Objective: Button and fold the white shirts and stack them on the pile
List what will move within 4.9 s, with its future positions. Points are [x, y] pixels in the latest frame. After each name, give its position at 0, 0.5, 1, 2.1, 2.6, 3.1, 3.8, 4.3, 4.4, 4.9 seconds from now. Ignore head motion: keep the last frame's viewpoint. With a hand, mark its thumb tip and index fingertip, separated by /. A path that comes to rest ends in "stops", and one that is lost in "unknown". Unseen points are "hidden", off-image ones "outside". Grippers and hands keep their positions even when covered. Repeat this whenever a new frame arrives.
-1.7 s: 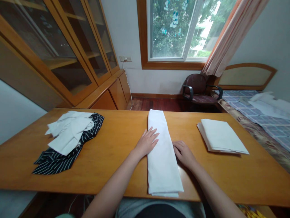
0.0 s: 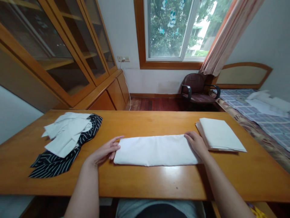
left hand: [122, 145]/[124, 137] [128, 140]/[128, 137] [125, 142]/[124, 144] [139, 142]/[142, 136] [141, 144]/[141, 135] [125, 140]/[125, 132] [145, 145]/[145, 136] [131, 141]/[131, 134] [129, 141]/[129, 133] [125, 139]/[125, 131]
right hand: [186, 135]/[185, 136] [191, 135]/[190, 134] [192, 137]/[190, 133] [174, 138]/[172, 132] [172, 146]/[174, 137] [188, 144]/[189, 136] [167, 145]/[168, 136] [179, 143]/[180, 135] [180, 143]/[180, 135] [184, 141]/[183, 134]

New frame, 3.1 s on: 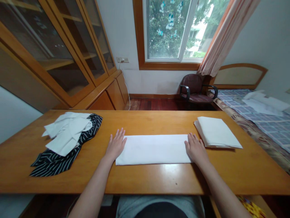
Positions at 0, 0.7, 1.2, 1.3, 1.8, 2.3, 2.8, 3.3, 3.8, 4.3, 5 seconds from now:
left hand: [125, 138]/[125, 131] [145, 144]/[145, 134] [131, 140]/[130, 133] [129, 139]/[129, 132] [125, 137]/[125, 130] [122, 136]/[124, 131] [121, 135]/[123, 132] [112, 137]/[115, 134] [118, 137]/[120, 135] [120, 138]/[122, 135] [122, 143]/[117, 137]
right hand: [186, 142]/[188, 134] [166, 143]/[168, 135] [178, 141]/[179, 133] [179, 141]/[179, 133] [183, 139]/[182, 132] [185, 139]/[182, 132] [186, 138]/[183, 133] [188, 138]/[183, 133] stops

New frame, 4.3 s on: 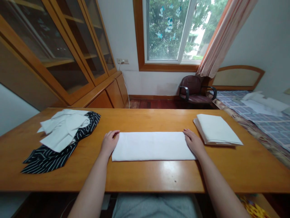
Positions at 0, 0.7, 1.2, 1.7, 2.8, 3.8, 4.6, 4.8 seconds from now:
white shirt: [153, 146] [153, 146] [153, 146] [152, 145] [161, 143] [158, 142] [160, 145] [159, 145]
left hand: [118, 134]/[120, 132] [120, 140]/[115, 134] [122, 142]/[118, 132] [123, 135]/[121, 125] [157, 133]/[161, 129] [142, 129]/[142, 121] [143, 140]/[145, 129] [143, 136]/[143, 130]
right hand: [186, 136]/[182, 132] [186, 136]/[182, 133] [185, 136]/[181, 132] [174, 141]/[170, 136] [159, 148]/[154, 145] [143, 148]/[149, 129] [156, 149]/[156, 137] [156, 150]/[156, 138]

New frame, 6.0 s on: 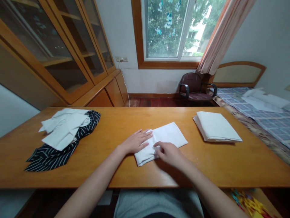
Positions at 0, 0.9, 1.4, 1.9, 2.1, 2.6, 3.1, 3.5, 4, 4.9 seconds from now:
white shirt: [159, 142] [160, 141] [160, 140] [160, 140] [160, 140] [160, 139] [150, 134] [149, 134] [145, 132] [152, 135]
left hand: [149, 144]/[154, 136] [146, 134]/[151, 131] [152, 141]/[156, 136] [146, 131]/[150, 127] [150, 140]/[153, 135] [152, 148]/[156, 139] [134, 135]/[130, 124] [132, 135]/[122, 123] [131, 126]/[123, 114] [142, 127]/[141, 122]
right hand: [157, 151]/[155, 148] [159, 151]/[157, 151] [157, 155]/[159, 155] [156, 155]/[160, 157] [156, 153]/[160, 156] [163, 142]/[164, 149] [168, 137]/[167, 139] [166, 139]/[166, 139] [162, 145]/[159, 140] [164, 138]/[165, 132]

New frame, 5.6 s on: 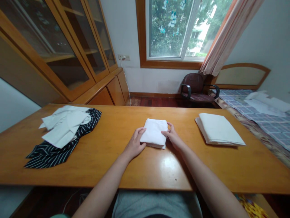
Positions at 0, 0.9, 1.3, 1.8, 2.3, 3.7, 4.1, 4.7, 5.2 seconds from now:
left hand: [144, 142]/[147, 130] [142, 144]/[153, 134] [146, 143]/[152, 134] [154, 128]/[155, 121] [149, 127]/[151, 121] [144, 147]/[153, 133] [143, 147]/[154, 135] [147, 141]/[152, 135] [147, 133]/[142, 123]
right hand: [162, 132]/[166, 123] [167, 132]/[168, 121] [154, 134]/[155, 125] [155, 138]/[158, 128] [159, 140]/[160, 132] [156, 132]/[157, 125] [157, 134]/[158, 125] [161, 139]/[167, 129] [160, 142]/[163, 130]

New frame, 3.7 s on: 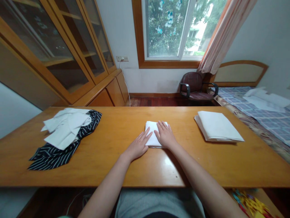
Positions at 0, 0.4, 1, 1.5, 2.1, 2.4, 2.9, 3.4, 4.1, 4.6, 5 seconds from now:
white shirt: [156, 134] [156, 134] [156, 134] [153, 137] [150, 135] [148, 133] [146, 132] [148, 132] [152, 137] [155, 134] [154, 134]
left hand: [144, 146]/[153, 132] [144, 146]/[154, 134] [147, 140]/[152, 134] [147, 132]/[142, 123] [143, 132]/[141, 126] [141, 130]/[138, 124] [136, 126]/[135, 124] [137, 126]/[138, 125] [143, 129]/[143, 125] [150, 137]/[149, 128] [153, 140]/[153, 129]
right hand: [156, 131]/[157, 124] [156, 133]/[158, 124] [161, 138]/[166, 128] [160, 141]/[163, 129] [164, 134]/[162, 129] [156, 133]/[153, 134] [154, 135]/[154, 131] [156, 135]/[158, 131] [160, 131]/[165, 121] [164, 130]/[161, 125] [156, 134]/[157, 125]

